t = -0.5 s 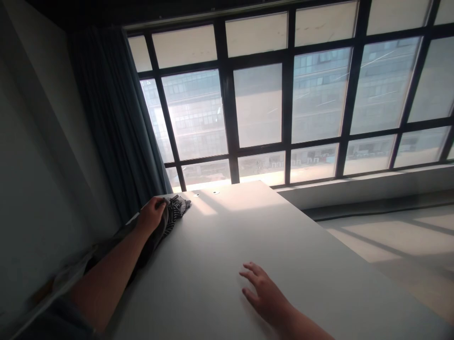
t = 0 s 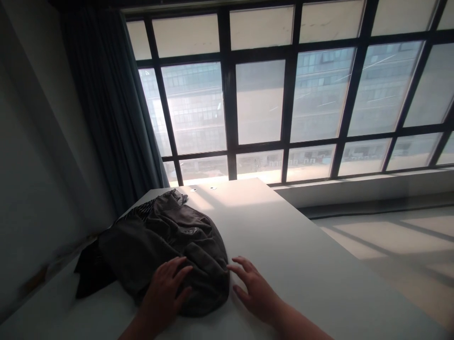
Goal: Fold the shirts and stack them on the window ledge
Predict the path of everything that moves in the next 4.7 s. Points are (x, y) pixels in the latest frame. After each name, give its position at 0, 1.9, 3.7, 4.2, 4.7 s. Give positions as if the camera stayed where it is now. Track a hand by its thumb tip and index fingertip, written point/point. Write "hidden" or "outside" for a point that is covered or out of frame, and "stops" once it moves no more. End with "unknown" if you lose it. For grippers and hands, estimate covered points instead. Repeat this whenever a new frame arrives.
dark gray printed T-shirt: (170, 251) (226, 273) (258, 314) (245, 315) (250, 336)
left hand: (187, 288)/(192, 270) (182, 322)/(186, 325) (226, 280)/(227, 267) unknown
right hand: (237, 288)/(227, 268) outside/(212, 326) (304, 294)/(282, 264) (323, 274)/(318, 273) (296, 284)/(283, 276)

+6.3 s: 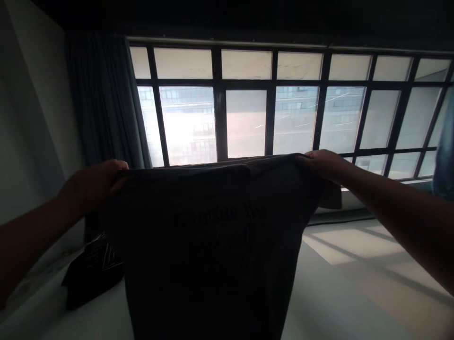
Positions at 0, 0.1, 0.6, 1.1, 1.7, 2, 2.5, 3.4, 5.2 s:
dark gray printed T-shirt: (213, 260) (212, 255) hidden hidden (226, 267) (229, 274) (227, 273) (228, 277) (229, 278)
left hand: (130, 175)/(125, 174) (123, 164)/(120, 162) (67, 73)/(67, 88) (133, 118)/(117, 123) (200, 227)/(197, 223) (198, 233)/(196, 228) (204, 222)/(200, 219) (210, 226)/(206, 222) unknown
right hand: (289, 155)/(299, 167) (293, 147)/(302, 158) (386, 57)/(373, 73) (317, 103)/(337, 111) (245, 225)/(248, 220) (252, 228)/(253, 224) (251, 220)/(251, 217) (242, 224)/(242, 219) (256, 230)/(256, 224)

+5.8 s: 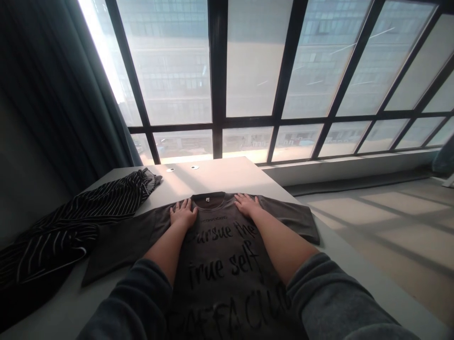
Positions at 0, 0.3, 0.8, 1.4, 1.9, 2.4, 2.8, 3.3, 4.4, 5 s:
left hand: (196, 207)/(190, 200) (197, 207)/(191, 200) (192, 206)/(184, 201) (210, 214)/(208, 206) (201, 208)/(198, 201) (196, 205)/(189, 200) (195, 206)/(186, 201) (195, 206)/(186, 201) (174, 214)/(170, 207) (174, 215)/(171, 207)
right hand: (234, 201)/(234, 195) (224, 203)/(225, 195) (226, 201)/(227, 194) (223, 207)/(220, 207) (220, 208)/(219, 197) (220, 205)/(222, 194) (237, 204)/(236, 197) (247, 199)/(246, 200) (248, 201)/(246, 197) (224, 211)/(225, 201)

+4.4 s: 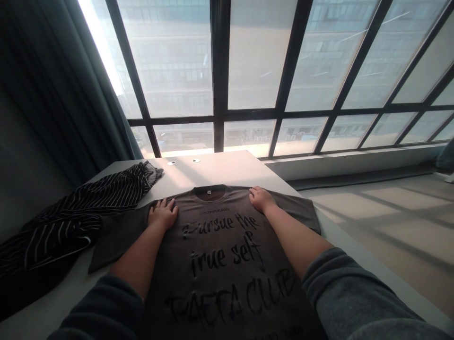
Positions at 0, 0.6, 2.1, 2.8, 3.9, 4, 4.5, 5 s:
left hand: (177, 206)/(173, 199) (177, 206)/(174, 199) (180, 203)/(170, 199) (171, 202)/(161, 199) (182, 239)/(177, 224) stops
right hand: (250, 194)/(249, 190) (227, 203)/(227, 194) (229, 198)/(232, 190) (229, 199)/(232, 190) (229, 198)/(232, 190) (229, 198)/(231, 191) (226, 200)/(227, 190) (235, 196)/(238, 190)

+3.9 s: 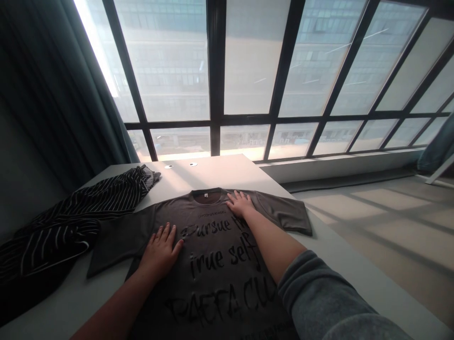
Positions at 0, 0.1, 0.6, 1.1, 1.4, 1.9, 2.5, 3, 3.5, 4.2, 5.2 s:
right hand: (225, 201)/(228, 193) (226, 201)/(228, 194) (223, 203)/(223, 194) (231, 199)/(234, 193) (233, 199)/(237, 191) (261, 203)/(262, 196) (262, 204)/(261, 196) (278, 205)/(277, 197) unknown

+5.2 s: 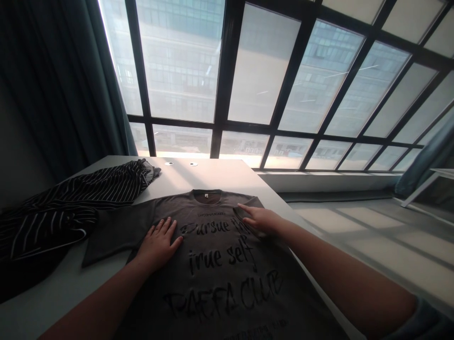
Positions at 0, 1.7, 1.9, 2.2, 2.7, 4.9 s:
dark gray printed T-shirt: (220, 271) (212, 272) (212, 272) (213, 273) (219, 274) (218, 288)
right hand: (244, 221)/(239, 204) (215, 250)/(211, 231) stops

